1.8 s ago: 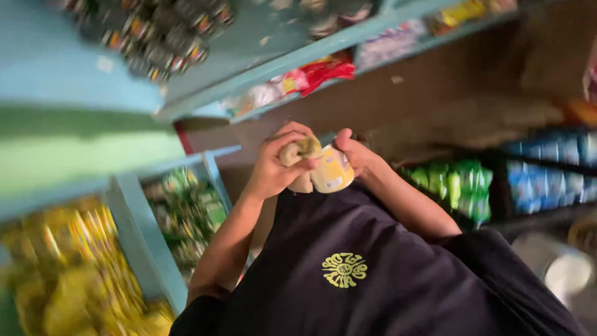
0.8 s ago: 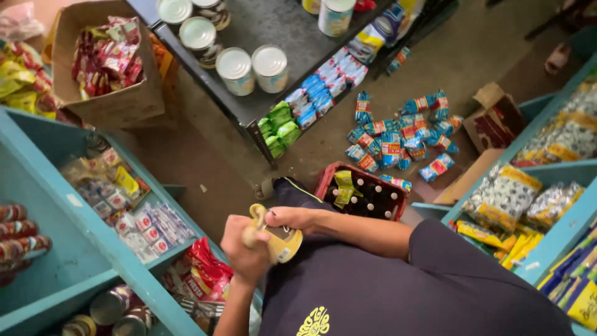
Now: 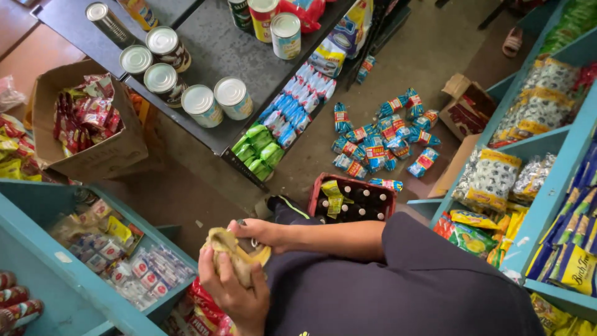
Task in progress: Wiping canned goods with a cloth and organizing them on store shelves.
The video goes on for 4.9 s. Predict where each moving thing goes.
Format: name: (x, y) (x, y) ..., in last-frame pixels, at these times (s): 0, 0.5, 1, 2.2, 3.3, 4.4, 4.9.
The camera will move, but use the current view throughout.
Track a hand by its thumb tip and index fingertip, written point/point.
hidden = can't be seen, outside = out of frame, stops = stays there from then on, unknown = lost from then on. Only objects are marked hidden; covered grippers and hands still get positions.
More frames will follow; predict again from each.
beige wiping cloth: (229, 254) (216, 262) (221, 252) (205, 256) (200, 263) (198, 269) (199, 283)
brown and yellow chocolate can: (254, 252) (252, 266) (252, 270) (242, 274) (240, 272) (236, 269) (234, 269)
left hand: (256, 260)/(225, 251) (225, 256)/(221, 252) (224, 255)/(220, 244) (209, 248)/(211, 256) (209, 248)/(207, 261) (210, 256)/(206, 272) (210, 268)/(212, 282)
right hand: (232, 228)/(231, 244) (233, 258)/(232, 260) (230, 264)/(223, 265) (232, 290)/(233, 279) (225, 290)/(219, 274) (225, 290)/(217, 273) (226, 288)/(224, 271)

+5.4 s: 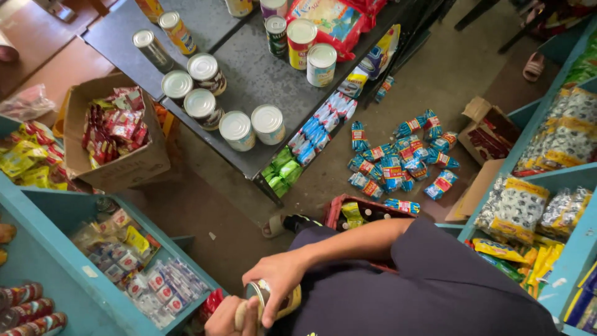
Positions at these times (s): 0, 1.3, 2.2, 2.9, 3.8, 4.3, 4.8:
beige wiping cloth: (243, 315) (194, 263) (223, 302) (213, 273) hidden hidden outside
brown and yellow chocolate can: (273, 299) (217, 285) (255, 267) (250, 278) hidden hidden outside
left hand: (254, 296)/(251, 313) (252, 294)/(193, 273) (186, 306)/(227, 293) (235, 301)/(215, 283) unknown
right hand: (273, 324)/(262, 299) (221, 294)/(196, 256) (258, 291)/(234, 257) (253, 292)/(229, 255) (273, 290)/(271, 276) (296, 333)/(305, 322) outside/(248, 331)

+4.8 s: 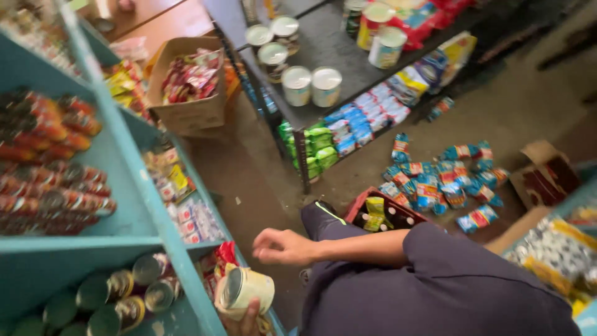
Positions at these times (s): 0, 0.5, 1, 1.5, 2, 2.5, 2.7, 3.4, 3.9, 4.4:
beige wiping cloth: (222, 294) (225, 238) (245, 213) (226, 197) (219, 185) (220, 227) (224, 199) (272, 212) (234, 190) (220, 190)
brown and yellow chocolate can: (246, 291) (259, 237) (263, 182) (241, 171) (252, 186) (251, 178) (241, 169) (246, 167) (244, 172) (261, 186)
left hand: (258, 298)/(234, 284) (207, 247)/(238, 233) (245, 205)/(241, 188) (252, 190)/(220, 174) (200, 195)/(229, 179) (244, 232)/(216, 203) (240, 195)/(218, 182) (279, 188)/(237, 176) (223, 170)/(228, 175) (227, 175)/(227, 180)
right hand: (264, 260)/(258, 251) (256, 256)/(246, 226) (257, 195)/(248, 170) (248, 180)/(241, 153) (252, 202)/(242, 175) (249, 189)/(231, 166) (245, 178)/(239, 150) (251, 182)/(228, 163) (250, 189)/(229, 160) (254, 160)/(248, 182)

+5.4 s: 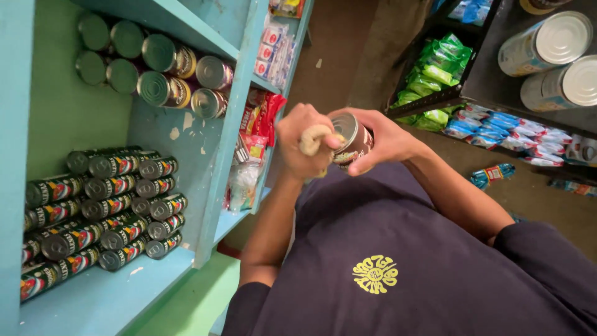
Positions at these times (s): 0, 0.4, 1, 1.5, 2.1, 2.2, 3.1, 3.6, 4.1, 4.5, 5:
beige wiping cloth: (315, 140) (357, 176) (355, 154) (334, 141) (298, 127) (322, 127) (346, 144) (360, 148) (294, 146) (275, 165) (187, 143)
brown and yellow chocolate can: (350, 141) (348, 130) (364, 138) (355, 130) (348, 127) (352, 122) (360, 99) (370, 105) (332, 122) (293, 143) (185, 119)
left hand: (342, 145)/(336, 135) (382, 185)/(372, 140) (370, 169)/(352, 111) (352, 163)/(333, 102) (309, 133)/(305, 103) (337, 142)/(313, 102) (352, 139)/(349, 122) (361, 134)/(361, 130) (321, 156)/(303, 116) (303, 159)/(277, 137) (209, 130)/(167, 123)
right hand: (349, 179)/(328, 127) (343, 161)/(337, 107) (346, 168)/(338, 123) (343, 171)/(337, 113) (347, 142)/(340, 96) (351, 132)/(338, 95) (390, 90)/(355, 98) (391, 100)/(366, 106) (328, 136)/(328, 93) (304, 163)/(288, 121) (233, 123)/(204, 89)

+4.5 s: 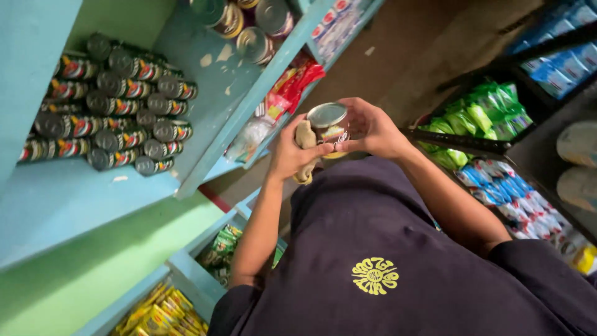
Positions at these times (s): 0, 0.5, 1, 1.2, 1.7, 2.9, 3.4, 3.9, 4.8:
beige wiping cloth: (305, 143) (227, 81) (230, 64) (230, 63) (237, 80) outside (556, 80) (444, 159) (266, 219)
brown and yellow chocolate can: (331, 129) (235, 56) (240, 42) stops
brown and yellow chocolate can: hidden hidden hidden hidden hidden outside outside (422, 192) (282, 217)
left hand: (336, 150)/(318, 116) (253, 77)/(216, 52) (253, 62)/(217, 35) (253, 59)/(215, 36) (259, 74)/(214, 65) outside (560, 31)/(578, 39) (465, 144)/(464, 140) (277, 229)/(266, 185)
right hand: (334, 154)/(335, 105) (281, 81)/(270, 34) (274, 97)/(271, 44) (268, 97)/(271, 37) (277, 104)/(285, 55) outside outside (423, 204)/(441, 148) (271, 248)/(278, 174)

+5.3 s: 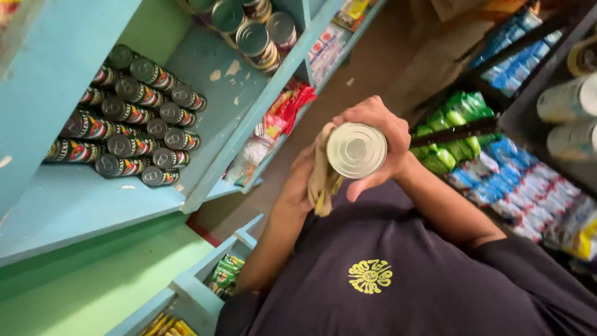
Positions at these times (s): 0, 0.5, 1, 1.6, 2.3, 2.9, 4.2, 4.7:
beige wiping cloth: (322, 173) (379, 140) (348, 128) (401, 102) (419, 83) (402, 84) (408, 74) (411, 78)
brown and yellow chocolate can: (356, 151) (419, 66) (392, 76) (414, 53) (408, 57) (423, 59) (419, 60) (423, 64)
left hand: (322, 152)/(334, 140) (385, 124)/(377, 117) (355, 114)/(341, 107) (407, 121)/(395, 76) (409, 105)/(436, 61) (408, 105)/(418, 71) (408, 96)/(425, 62) (418, 95)/(425, 67)
right hand: (347, 197)/(346, 114) (410, 106)/(426, 32) (408, 80)/(398, 47) (423, 53)/(418, 29) (422, 51)/(415, 51) (438, 46)/(424, 49) (438, 46)/(412, 56) (444, 41)/(415, 57)

